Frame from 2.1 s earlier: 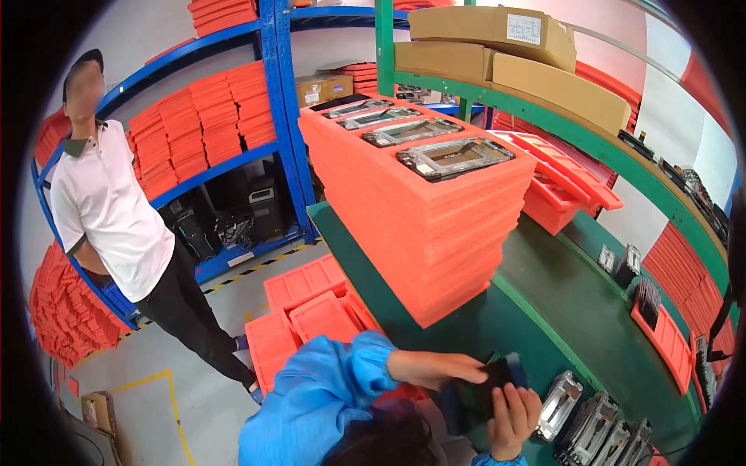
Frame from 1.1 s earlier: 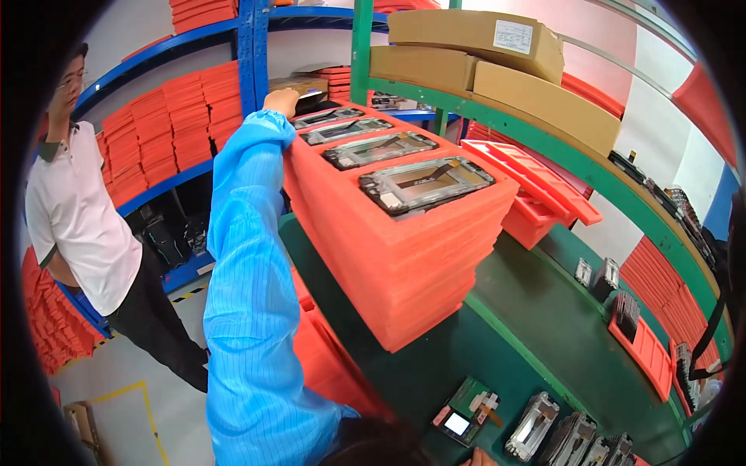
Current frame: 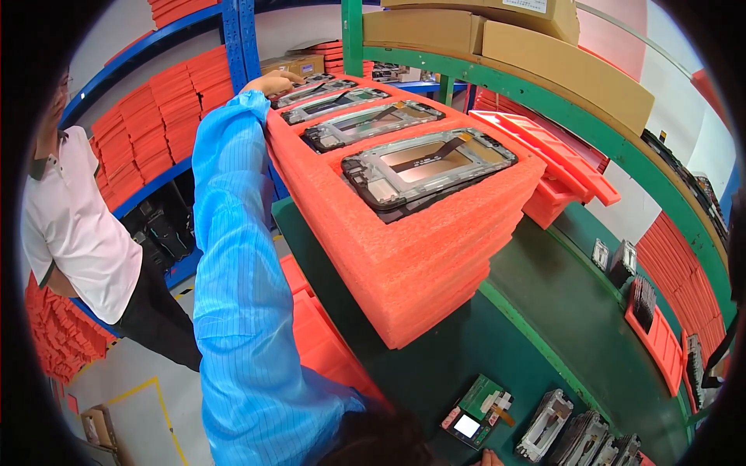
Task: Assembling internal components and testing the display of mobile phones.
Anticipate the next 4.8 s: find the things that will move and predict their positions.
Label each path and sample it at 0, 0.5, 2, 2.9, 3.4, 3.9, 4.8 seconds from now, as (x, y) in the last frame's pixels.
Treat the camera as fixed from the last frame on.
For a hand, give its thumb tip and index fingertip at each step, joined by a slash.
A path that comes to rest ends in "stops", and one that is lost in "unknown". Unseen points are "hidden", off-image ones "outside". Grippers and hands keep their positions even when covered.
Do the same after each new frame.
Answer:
phone display assembly: (305, 82) (291, 95) hidden hidden hidden hidden hidden
red foam tray: (324, 347) (324, 347) (324, 347) (307, 382) (306, 388) (306, 380) (295, 389)
left hand: (289, 92)/(302, 82) (229, 92)/(252, 80) (307, 382)/(303, 379) (299, 384)/(299, 381) (290, 384)/(291, 380) (278, 377)/(281, 371) (258, 379)/(262, 371)

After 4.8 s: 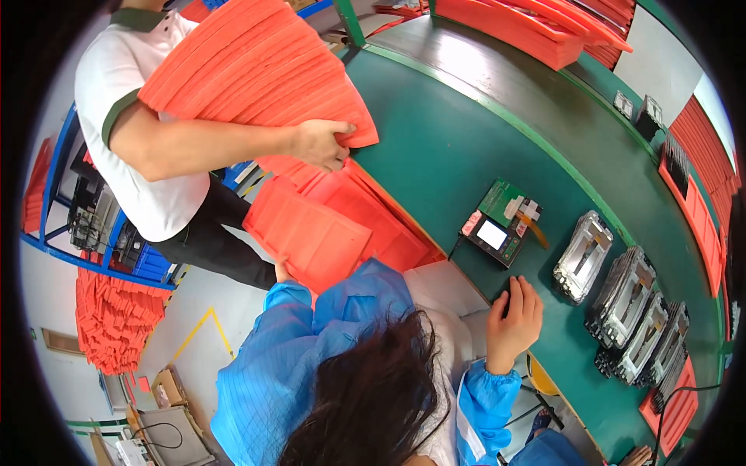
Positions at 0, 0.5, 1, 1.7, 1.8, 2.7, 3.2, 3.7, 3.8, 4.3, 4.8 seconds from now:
red foam tray: (308, 233) (318, 236) (311, 238) (315, 179) (341, 148) (378, 112) (373, 112) (391, 136) (363, 133) (377, 114) (403, 101)
left hand: (287, 258)/(292, 251) (304, 260)/(308, 257) (290, 258)/(296, 254) (278, 200)/(285, 193) (295, 158)/(305, 154) (353, 130)/(331, 133) (351, 131)/(330, 133) (329, 148)/(321, 145) (335, 137)/(318, 133) (349, 121)/(319, 114) (488, 185)/(518, 179)

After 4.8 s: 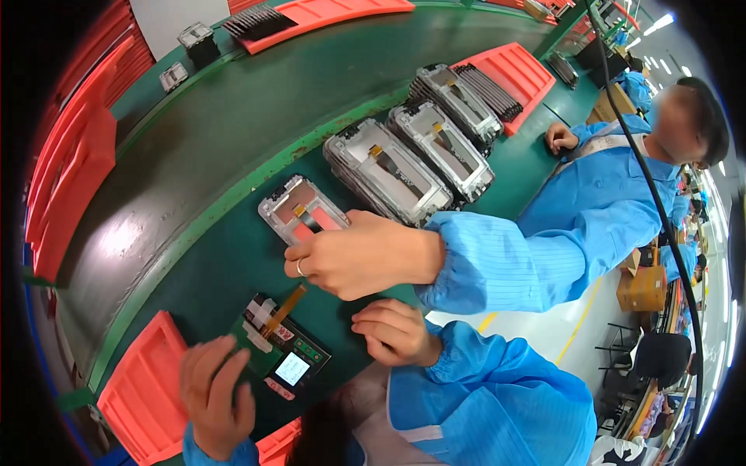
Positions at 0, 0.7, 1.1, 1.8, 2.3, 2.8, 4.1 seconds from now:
phone display assembly: (303, 214) (303, 214) (348, 240) (376, 264) (378, 262) (375, 271) (328, 260)
left hand: (241, 381)/(232, 350) (238, 292)/(231, 256) (313, 250)/(303, 228) (368, 289)/(363, 217) (354, 270)/(351, 243) (342, 293)/(332, 265) (297, 325)/(309, 330)
right hand: (370, 330)/(361, 323) (337, 305)/(346, 248) (363, 266)/(372, 220) (405, 293)/(361, 260) (398, 325)/(386, 298) (373, 308)/(370, 294) (320, 300)/(312, 297)

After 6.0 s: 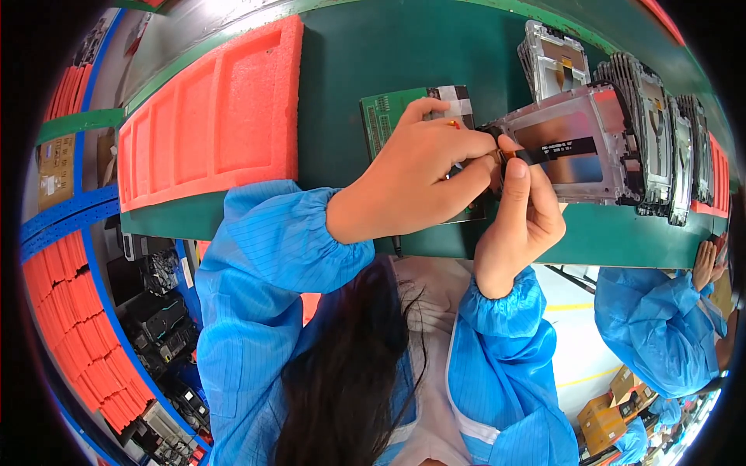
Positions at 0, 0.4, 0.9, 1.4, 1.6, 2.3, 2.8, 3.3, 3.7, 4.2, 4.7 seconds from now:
left hand: (484, 169)/(484, 177) (486, 169)/(484, 179) (485, 168)/(482, 176) (481, 170)/(479, 177) (487, 172)/(484, 182) (485, 168)/(482, 178) (486, 166)/(484, 180) (480, 171)/(484, 171) (476, 173)/(491, 168) (432, 222)/(465, 215) (425, 224)/(461, 213)
right hand: (516, 158)/(498, 140) (516, 160)/(499, 141) (520, 159)/(504, 139) (524, 160)/(503, 140) (524, 163)/(503, 143) (520, 161)/(500, 142) (516, 162)/(499, 143) (505, 164)/(504, 154) (512, 171)/(518, 155) (510, 187)/(515, 147) (509, 190)/(510, 151)

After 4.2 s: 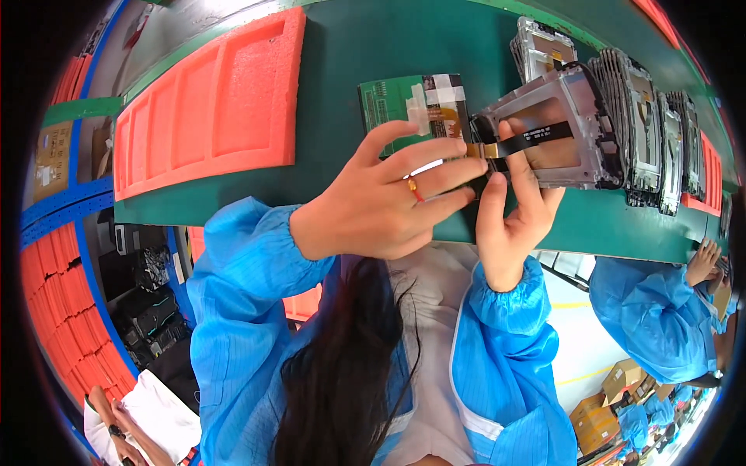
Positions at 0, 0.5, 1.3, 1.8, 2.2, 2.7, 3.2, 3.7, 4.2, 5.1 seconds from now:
phone display assembly: (550, 132) (548, 132) (448, 118) (430, 47) (440, 50) (444, 61) (452, 68) (429, 51) (422, 52) (507, 12)
left hand: (426, 203)/(458, 196) (419, 206)/(454, 195) (452, 36)/(480, 52) (378, 22)/outside (394, 33)/outside (399, 42)/(400, 6) (395, 37)/(404, 4) (372, 24)/outside (370, 20)/outside (455, 80)/(462, 67)
right hand: (502, 170)/(506, 130) (501, 173)/(501, 134) (501, 145)/(501, 117) (529, 105)/(530, 41) (545, 105)/(541, 42) (521, 126)/(547, 62) (477, 167)/(466, 113) (500, 211)/(483, 173) (509, 182)/(498, 149) (513, 41)/(492, 61)

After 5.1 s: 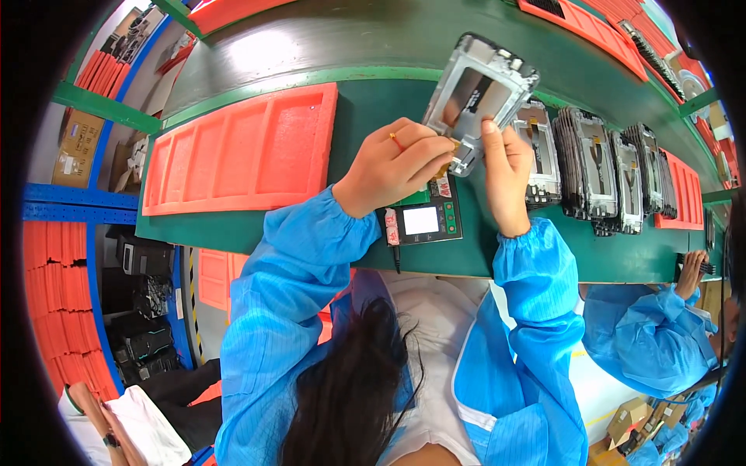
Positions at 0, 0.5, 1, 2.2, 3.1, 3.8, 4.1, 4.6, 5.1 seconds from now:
phone display assembly: (479, 101) (483, 98) (488, 101) (288, 149) (298, 143) (290, 140) stops
phone display assembly: (537, 149) (537, 149) (537, 149) (530, 142) (542, 180) (553, 195) (546, 195) (539, 197) (537, 198)
left hand: (445, 153)/(449, 144) (446, 150)/(454, 141) (444, 150)/(454, 141) (285, 144)/(280, 127) (299, 142)/(293, 118) (317, 203)/(324, 167) (317, 198)/(322, 156) (295, 210)/(284, 191) (295, 199)/(287, 177)
right hand: (484, 122)/(471, 138) (486, 123)/(473, 131) (489, 126)/(475, 133) (529, 189)/(555, 156) (592, 219)/(589, 197) (588, 216)/(587, 209) (581, 203)/(580, 195) stops

